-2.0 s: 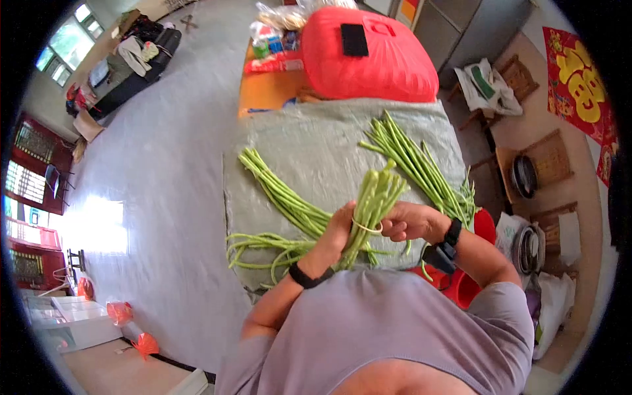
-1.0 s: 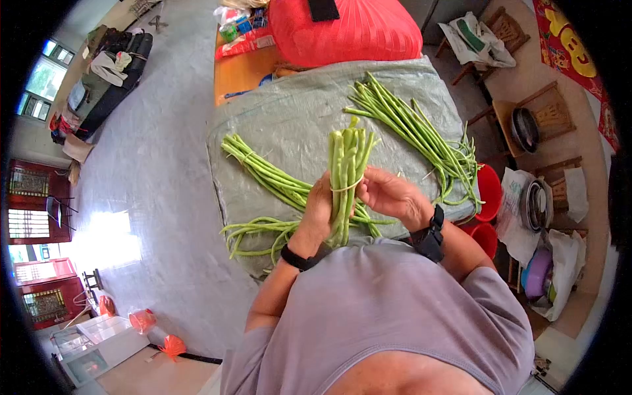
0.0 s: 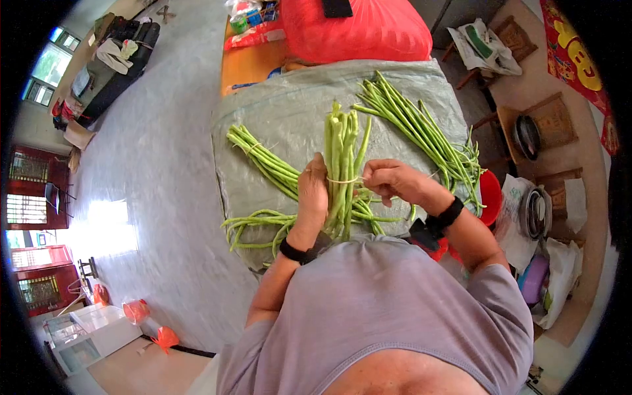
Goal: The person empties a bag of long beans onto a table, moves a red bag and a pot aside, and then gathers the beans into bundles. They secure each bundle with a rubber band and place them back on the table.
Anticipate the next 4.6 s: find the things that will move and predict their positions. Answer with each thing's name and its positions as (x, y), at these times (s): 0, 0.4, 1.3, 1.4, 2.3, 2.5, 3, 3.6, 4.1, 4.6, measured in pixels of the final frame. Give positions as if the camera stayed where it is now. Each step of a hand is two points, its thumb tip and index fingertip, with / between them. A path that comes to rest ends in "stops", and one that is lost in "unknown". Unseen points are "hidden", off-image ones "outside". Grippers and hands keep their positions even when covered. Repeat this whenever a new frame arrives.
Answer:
tied bundle of long beans: (341, 202) (340, 195) (315, 161) (330, 157) (501, 181) (505, 165) (300, 124) (308, 142) (305, 146) (298, 145)
tied bundle of long beans: (279, 174) (279, 174) (279, 174) (279, 174) (295, 188) (283, 177) (274, 166) (273, 173) (264, 167) (263, 159)
left hand: (324, 158)/(339, 165) (308, 152)/(327, 159) (265, 144)/(285, 147) (248, 143)/(271, 147) (272, 155)/(253, 159) (262, 143)/(245, 144) (281, 185)/(277, 178) (291, 198)/(286, 189) (291, 190)/(274, 172) (331, 187)/(329, 167)
right hand: (370, 183)/(369, 187) (375, 175)/(371, 177) (300, 210)/(293, 187) (314, 200)/(307, 192) (517, 216)/(504, 196) (513, 196)/(506, 160) (306, 152)/(297, 124) (318, 176)/(324, 138) (324, 174)/(317, 146) (332, 208)/(329, 183)

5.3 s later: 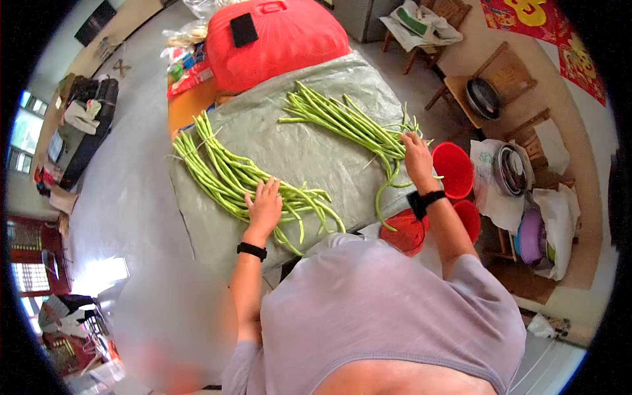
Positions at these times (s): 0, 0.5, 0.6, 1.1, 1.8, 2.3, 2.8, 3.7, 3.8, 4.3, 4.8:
thin pale tie: hidden (369, 162) (369, 162) (369, 162) (366, 162) (355, 137) (346, 126) hidden hidden hidden hidden
small handful of long beans: hidden hidden hidden hidden hidden hidden hidden (316, 123) (314, 129) (278, 175) (278, 188)
left hand: (277, 198)/(274, 180) (259, 182)/(256, 181) (261, 179)/(258, 177) (286, 191)/(286, 181) (288, 190)/(290, 184) (307, 179)/(309, 174) (293, 180)/(296, 175) (283, 190)/(285, 183) (281, 188)/(284, 181) (244, 168)/(253, 160) (205, 182)/(214, 183)
right hand: (409, 148)/(402, 138) (414, 136)/(413, 133) (423, 128)/(421, 125) (380, 106)/(378, 106) (368, 155)/(366, 146) (368, 125)/(367, 123) (375, 104)/(376, 101) (325, 130)/(320, 122) (318, 136)/(314, 128) (294, 184)/(290, 176) (328, 194)/(330, 181)

